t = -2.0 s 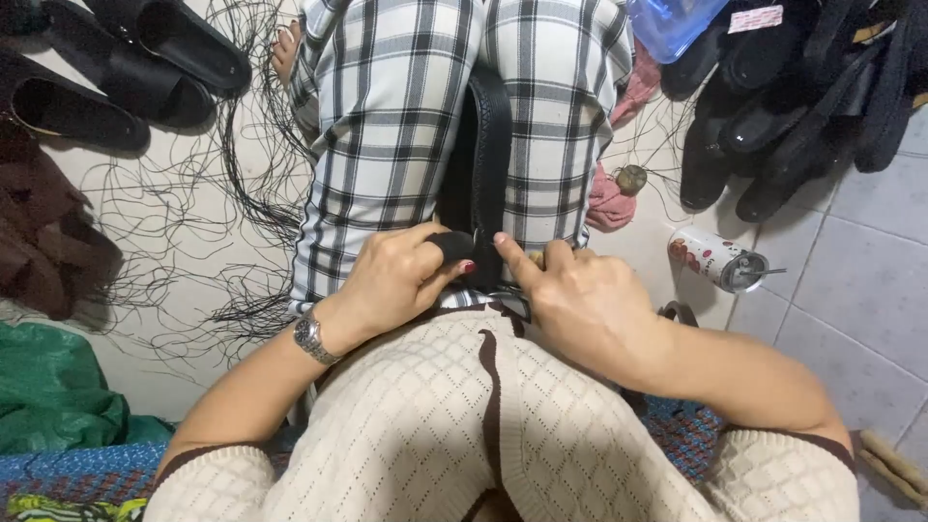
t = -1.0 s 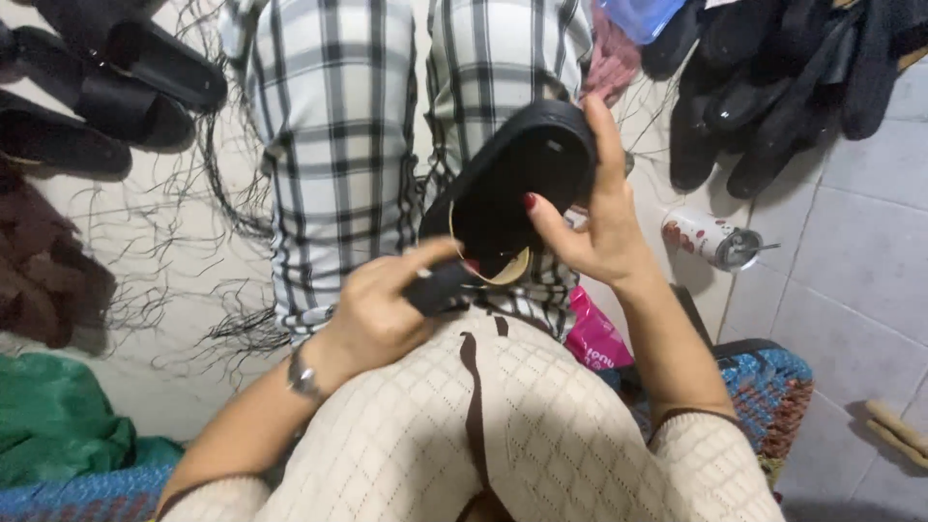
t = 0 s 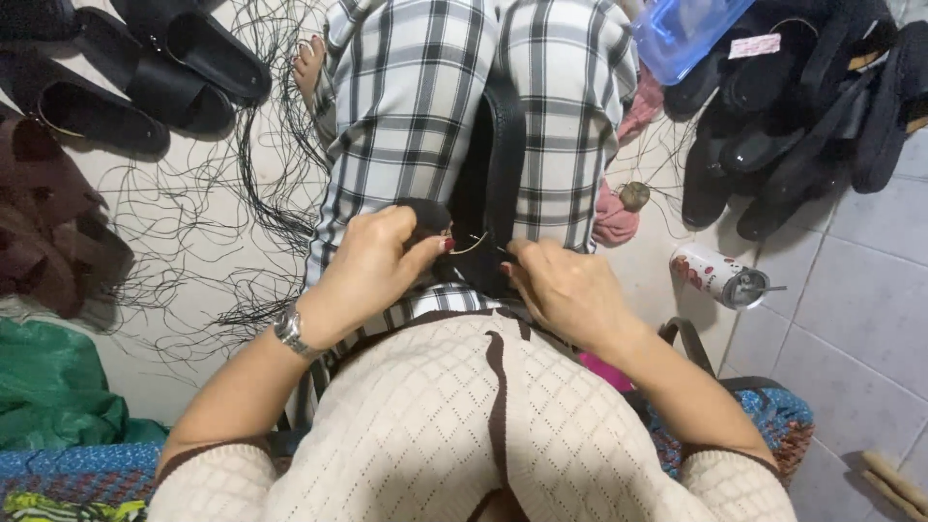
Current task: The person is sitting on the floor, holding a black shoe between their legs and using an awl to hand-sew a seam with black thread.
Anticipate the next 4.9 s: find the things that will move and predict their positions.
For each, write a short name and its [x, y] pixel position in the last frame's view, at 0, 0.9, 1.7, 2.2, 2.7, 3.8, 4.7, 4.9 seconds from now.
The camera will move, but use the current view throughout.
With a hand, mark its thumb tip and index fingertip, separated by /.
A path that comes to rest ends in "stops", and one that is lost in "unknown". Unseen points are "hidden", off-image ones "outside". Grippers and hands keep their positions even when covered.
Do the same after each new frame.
sewing awl: [516, 255] [554, 278] [558, 253] [861, 245] [732, 202] [577, 244] [692, 174] [566, 258]
black sewing thread: [461, 239] [514, 251] [525, 234] hidden hidden [512, 255] hidden hidden
left hand: [439, 244]/[411, 251] [412, 231]/[424, 212] [414, 246]/[408, 248] [275, 230]/[248, 209] [421, 270]/[434, 241] [408, 311]/[377, 316] [269, 266]/[284, 270] [311, 195]/[280, 190]
right hand: [515, 271]/[516, 251] [527, 271]/[523, 260] [560, 239]/[549, 239] [851, 257]/[894, 227] [744, 224]/[747, 211] [549, 234]/[558, 245] [666, 190]/[677, 142] [566, 282]/[540, 239]

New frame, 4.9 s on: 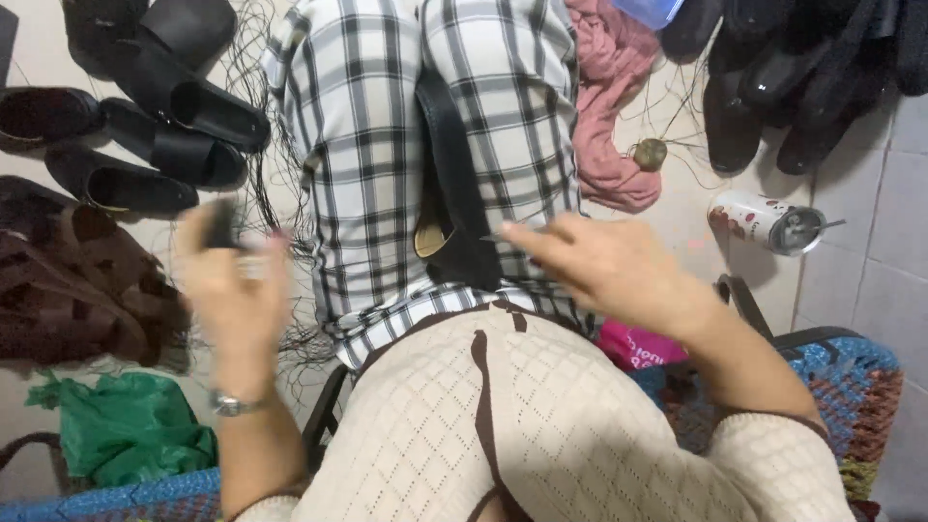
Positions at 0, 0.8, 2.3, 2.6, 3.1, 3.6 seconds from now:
sewing awl: [534, 241] [516, 251] [578, 242] [515, 248] [500, 253] [480, 244]
black sewing thread: hidden hidden [510, 225] [386, 226] [410, 257] [436, 239]
left hand: [275, 229]/[249, 230] [450, 261]/[441, 263] [421, 252]/[417, 255] [283, 235]/[272, 251] [395, 281]/[366, 292] [416, 246]/[400, 255]
right hand: [542, 265]/[501, 228] [528, 277]/[486, 239] [591, 278]/[565, 224] [530, 267]/[495, 240] [514, 277]/[480, 245] [481, 259]/[466, 240]

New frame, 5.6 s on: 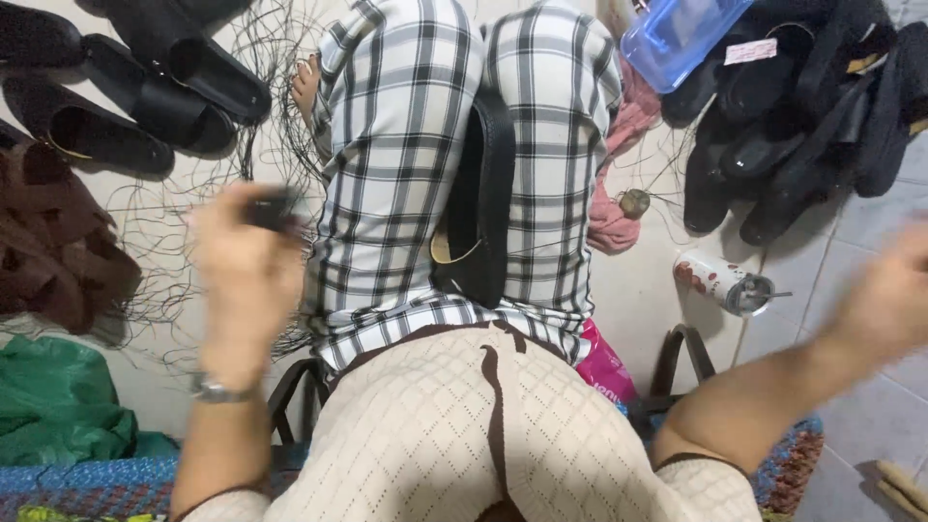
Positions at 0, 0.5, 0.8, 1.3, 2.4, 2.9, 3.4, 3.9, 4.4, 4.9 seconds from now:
black slide sandal: [478, 200] [478, 200] [478, 200] [478, 200] [479, 183] [479, 177] [477, 182] [547, 197] [475, 206] [481, 192]
sewing awl: [916, 254] [553, 261] [533, 270] [570, 241] [533, 260] [535, 249] [509, 245] stops
black sewing thread: [558, 245] [512, 250] [492, 259] hidden hidden hidden hidden hidden [456, 277] [461, 241]
left hand: [301, 231]/[283, 205] [467, 304]/[484, 291] [424, 283]/[383, 296] [277, 206]/[261, 227] [477, 271]/[466, 270] [476, 271]/[461, 270] [474, 267]/[463, 263] [465, 283]/[451, 265] [431, 290]/[445, 277] [443, 251]/[425, 260]
right hand: [875, 220]/[854, 246] [522, 253]/[528, 253] [504, 252]/[506, 258] [566, 259]/[539, 222] [541, 274]/[506, 247] [547, 262]/[511, 248] [524, 257]/[492, 247] [572, 201]/[627, 115] [466, 186]/[502, 83] [516, 261]/[509, 251]

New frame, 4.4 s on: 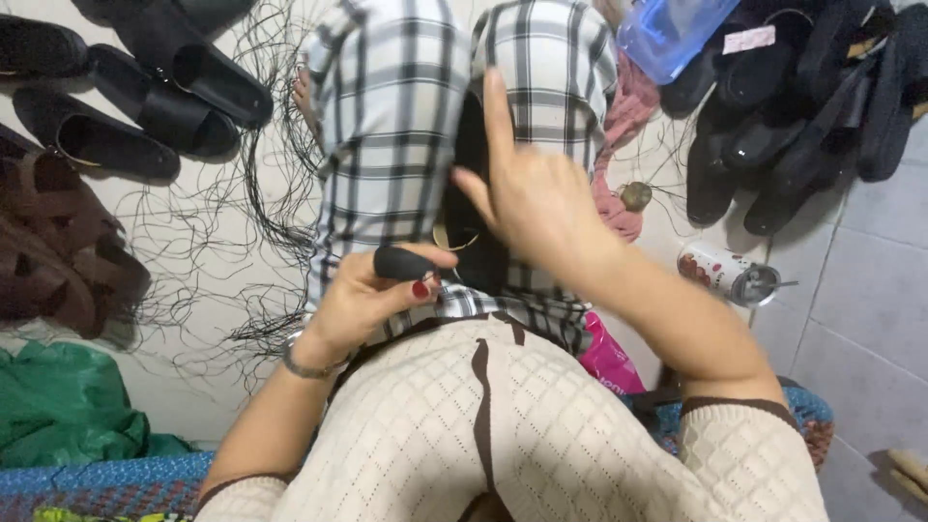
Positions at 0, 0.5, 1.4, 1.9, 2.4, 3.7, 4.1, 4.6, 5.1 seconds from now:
sewing awl: [502, 244] [502, 246] [538, 261] [516, 262] [886, 213] [619, 178] [533, 243] [534, 248] [523, 247]
black sewing thread: [452, 271] [459, 239] [495, 243] [503, 244] [549, 237] [531, 228] hidden hidden hidden
left hand: [428, 285]/[441, 271] [441, 249]/[424, 258] [430, 242]/[435, 223] [436, 248]/[440, 230] [236, 207]/[212, 164] [362, 290]/[355, 299] [460, 288]/[429, 281] [470, 262]/[457, 267] [437, 272]/[426, 279]
right hand: [461, 185]/[492, 82] [513, 257]/[506, 247] [502, 267]/[503, 261] [545, 276]/[533, 270] [869, 193]/[863, 219] [574, 184]/[596, 125] [534, 256]/[502, 240] [542, 273]/[505, 249] [525, 266]/[497, 237]

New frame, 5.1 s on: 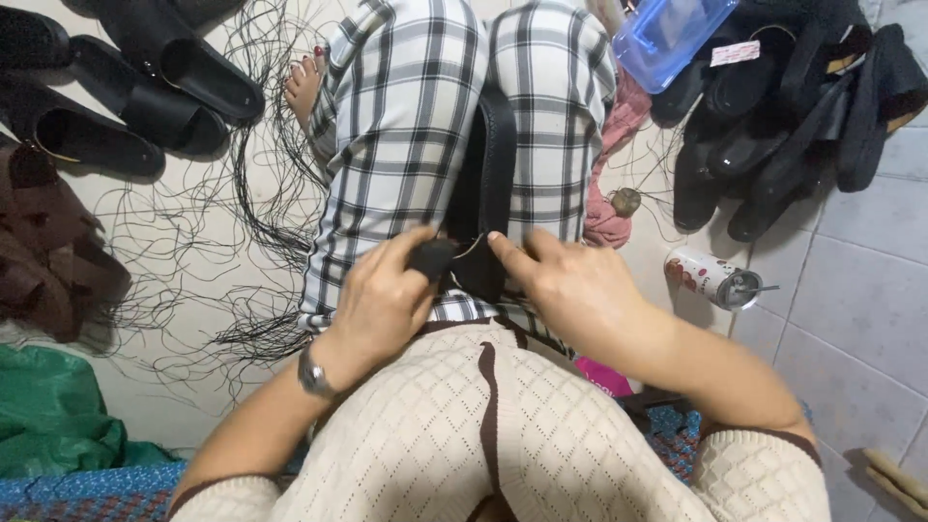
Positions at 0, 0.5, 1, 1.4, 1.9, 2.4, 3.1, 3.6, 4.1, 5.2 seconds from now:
sewing awl: [528, 252] [502, 253] [570, 275] [528, 258] [511, 266] [497, 251] [519, 275] [516, 281] [891, 242] [522, 267]
black sewing thread: hidden [467, 248] [527, 248] [411, 232] [440, 258] [458, 240] [502, 251] [502, 251] [563, 253] [482, 261]
left hand: [438, 277]/[427, 283] [440, 283]/[449, 292] [450, 257]/[443, 263] [309, 213]/[303, 202] [428, 288]/[411, 285] [441, 250]/[427, 253] [413, 245]/[419, 224] [432, 249]/[434, 244] [268, 191]/[235, 172] [413, 301]/[370, 316]
right hand: [530, 271]/[501, 242] [517, 288]/[506, 267] [582, 302]/[547, 255] [536, 278]/[507, 245] [519, 289]/[492, 255] [501, 268]/[491, 247] [501, 267]/[504, 254] [540, 261]/[524, 247] [908, 217]/[887, 228] [495, 250]/[499, 261]

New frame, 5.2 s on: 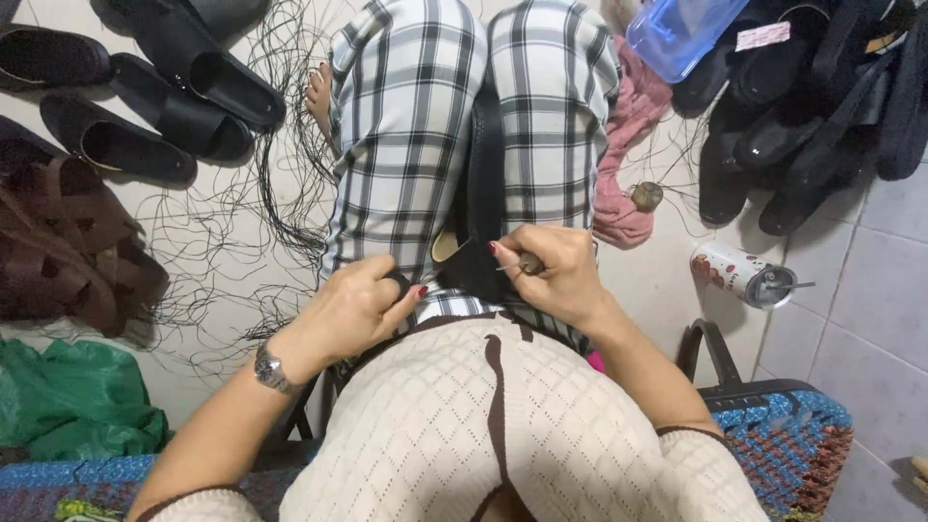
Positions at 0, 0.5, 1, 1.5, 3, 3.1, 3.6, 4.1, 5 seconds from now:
sewing awl: [525, 264] [541, 241] [540, 254] [548, 248] [514, 244] [513, 246] [579, 280] [575, 281] [545, 263]
black sewing thread: [486, 258] hidden hidden hidden [470, 237] [469, 239] [533, 249] [533, 262] [510, 248]
left hand: [418, 298]/[378, 313] [445, 277]/[426, 263] [477, 265]/[451, 275] [479, 270]/[455, 276] [448, 258]/[441, 263] [461, 251]/[445, 259] [449, 244]/[463, 224] [453, 244]/[458, 228] [424, 281]/[391, 293]
right hand: [497, 247]/[501, 257] [558, 247]/[509, 226] [555, 272]/[520, 242] [565, 264]/[525, 241] [531, 261]/[522, 249] [529, 258]/[519, 247] [568, 303]/[556, 247] [563, 285]/[548, 291] [530, 268]/[533, 249]

